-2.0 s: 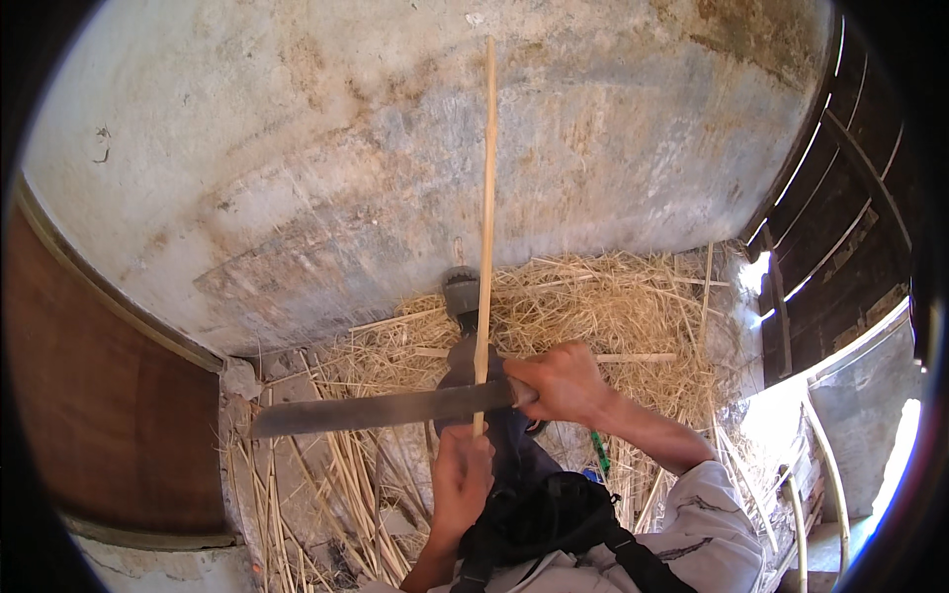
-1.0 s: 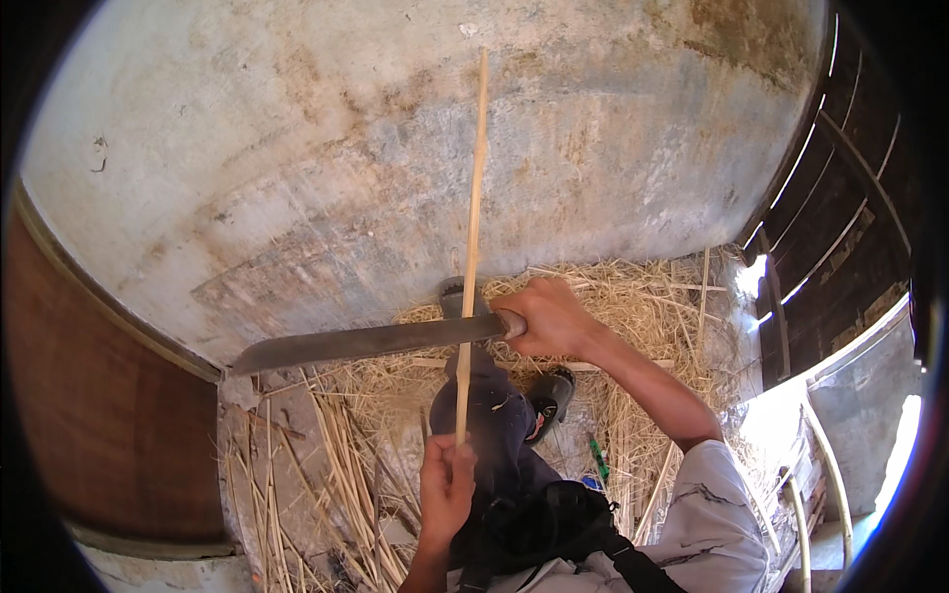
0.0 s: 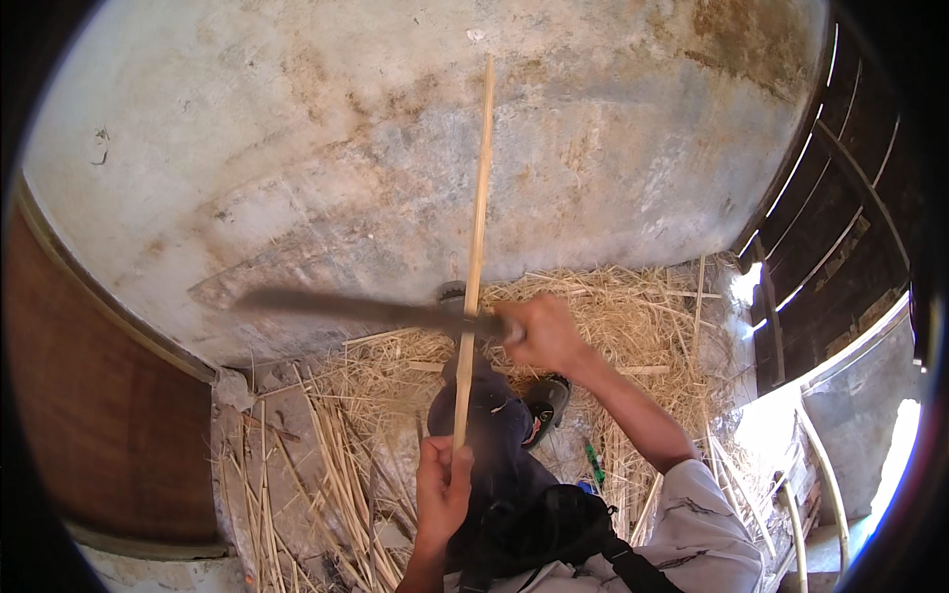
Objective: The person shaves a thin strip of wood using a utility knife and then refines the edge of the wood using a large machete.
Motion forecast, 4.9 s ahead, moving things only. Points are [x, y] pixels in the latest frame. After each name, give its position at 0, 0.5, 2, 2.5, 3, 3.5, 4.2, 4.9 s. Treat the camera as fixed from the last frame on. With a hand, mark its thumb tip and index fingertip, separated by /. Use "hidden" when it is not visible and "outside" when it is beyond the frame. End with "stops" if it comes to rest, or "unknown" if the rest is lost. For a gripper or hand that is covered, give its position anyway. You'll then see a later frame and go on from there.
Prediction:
thin bamboo strip: [476, 255] [479, 251] [470, 258] [473, 257] [463, 259] [474, 257] [466, 268] [470, 274]
large machete: [397, 314] [399, 234] [402, 199] [408, 164] [401, 139] [439, 100] [413, 198] [434, 117]
right hand: [508, 340]/[503, 327] [511, 292]/[503, 283] [506, 209]/[506, 204] [500, 200]/[501, 196] [496, 196]/[496, 195] [511, 176]/[507, 174] [515, 203]/[508, 202] [513, 179]/[512, 178]

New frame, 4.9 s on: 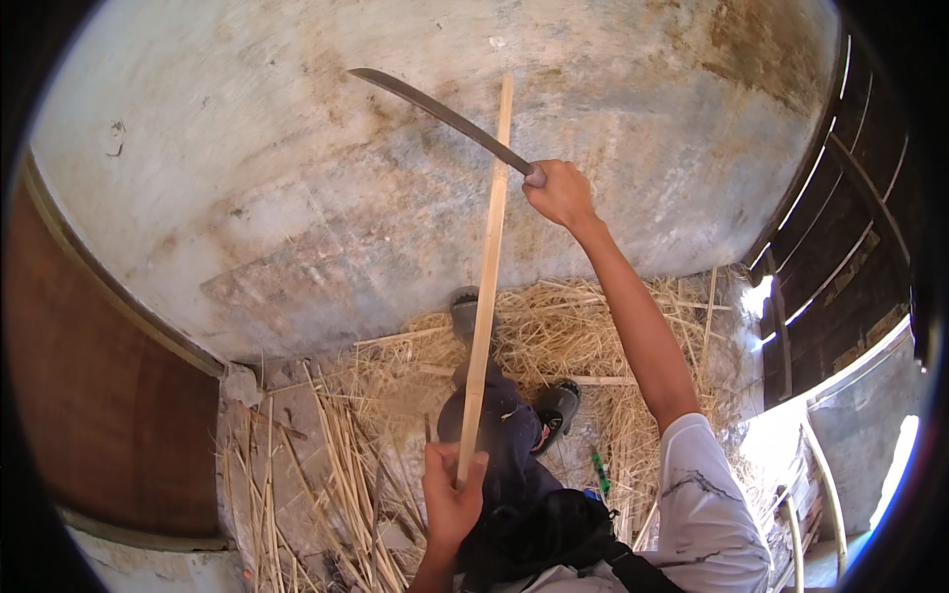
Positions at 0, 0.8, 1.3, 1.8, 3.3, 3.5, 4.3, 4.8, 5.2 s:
thin bamboo strip: [489, 279] [492, 269] [504, 266] [507, 269] [502, 265] [503, 265] [498, 272] [498, 267] [498, 265]
large machete: [457, 122] [486, 389] [437, 294] [423, 413] [422, 362] [437, 310] [432, 237] [440, 167] [454, 142]
left hand: [478, 454]/[464, 452] [466, 463]/[460, 442] [484, 464]/[499, 465] [497, 466]/[498, 467] [491, 462]/[494, 470] [491, 463]/[490, 470] [486, 462]/[487, 469] stops
right hand: [533, 186]/[532, 185] [477, 408]/[471, 390] [497, 396]/[502, 384] [540, 415]/[543, 403] [536, 381]/[534, 369] [538, 349]/[539, 336] [536, 291]/[535, 289] [541, 230]/[543, 232] [539, 219]/[539, 224]

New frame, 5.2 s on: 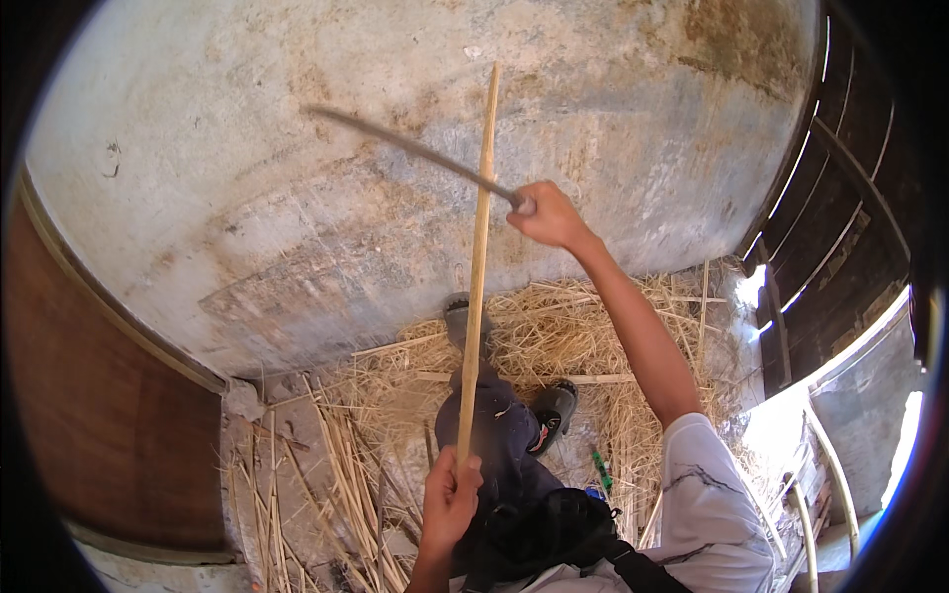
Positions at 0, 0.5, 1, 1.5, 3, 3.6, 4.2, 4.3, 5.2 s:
thin bamboo strip: [477, 270] [473, 271] [471, 270] [466, 271] [467, 263] [464, 269] [463, 338] [463, 312] [438, 270]
large machete: [430, 154] [421, 141] [419, 141] [399, 175] [432, 115] [494, 123] [510, 148] [517, 156] [397, 245]
left hand: [474, 459]/[474, 466] [473, 462]/[474, 469] [469, 459]/[471, 469] [464, 459]/[470, 467] [454, 455]/[460, 466] [427, 464]/[435, 476] [424, 458]/[412, 434] [441, 433]/[432, 415] [441, 373]/[436, 383]
right hand: [516, 223]/[516, 228] [509, 208]/[510, 205] [504, 207]/[504, 206] [499, 216]/[497, 213] [508, 181]/[507, 178] [484, 220]/[463, 214] [473, 259]/[458, 275] [468, 270]/[450, 286] [480, 271]/[480, 267]

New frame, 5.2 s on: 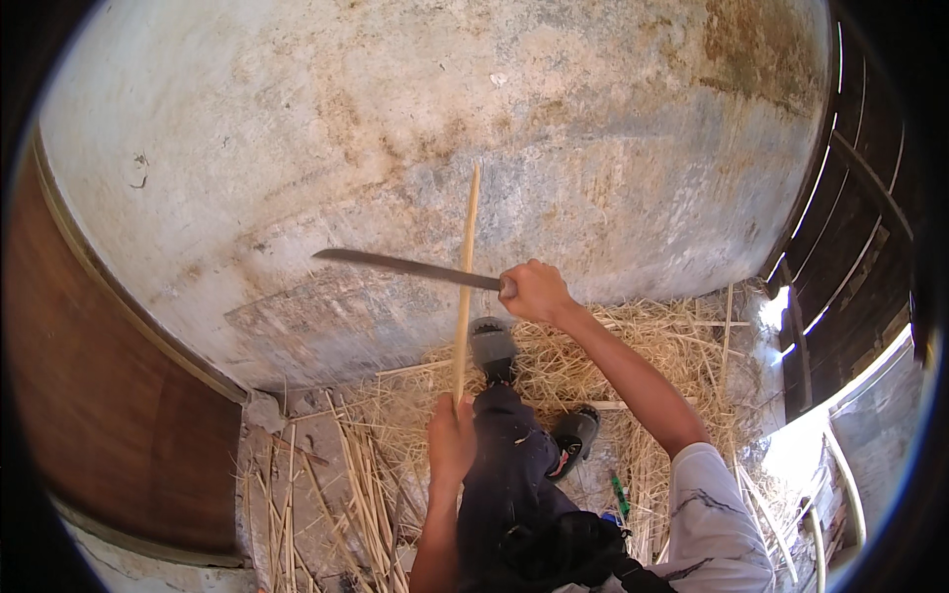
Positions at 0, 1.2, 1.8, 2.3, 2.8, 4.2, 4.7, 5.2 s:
thin bamboo strip: [466, 296] [467, 291] [465, 291] [470, 291] [472, 291] [458, 302] [487, 351] [509, 391]
large machete: [426, 270] [422, 257] [413, 287] [431, 265] [449, 200] [406, 328] [466, 209] [604, 203]
left hand: [466, 398]/[461, 407] [470, 390]/[463, 396] [467, 391]/[462, 396] [470, 390]/[464, 400] [471, 391]/[467, 402] [455, 412]/[459, 418] [466, 476]/[466, 480] [458, 519]/[460, 524]
right hand: [508, 298]/[508, 294] [500, 282]/[496, 280] [493, 305]/[493, 307] [500, 285]/[498, 282] [507, 259]/[502, 259] [494, 310]/[491, 310] [539, 271]/[535, 270] [614, 273]/[619, 274]

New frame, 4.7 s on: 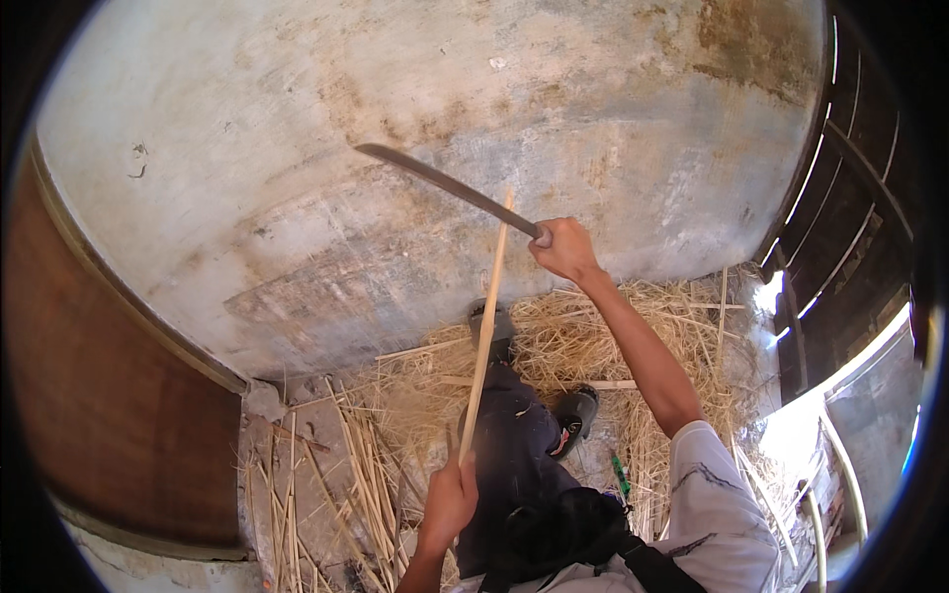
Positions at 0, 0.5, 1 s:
thin bamboo strip: [486, 329] [509, 368] [445, 333]
large machete: [463, 191] [597, 186] [655, 434]
left hand: [470, 453]/[469, 458] [463, 498]/[464, 504] [425, 469]/[429, 493]
right hand: [535, 250]/[531, 250] [608, 253]/[613, 255] [652, 468]/[656, 469]

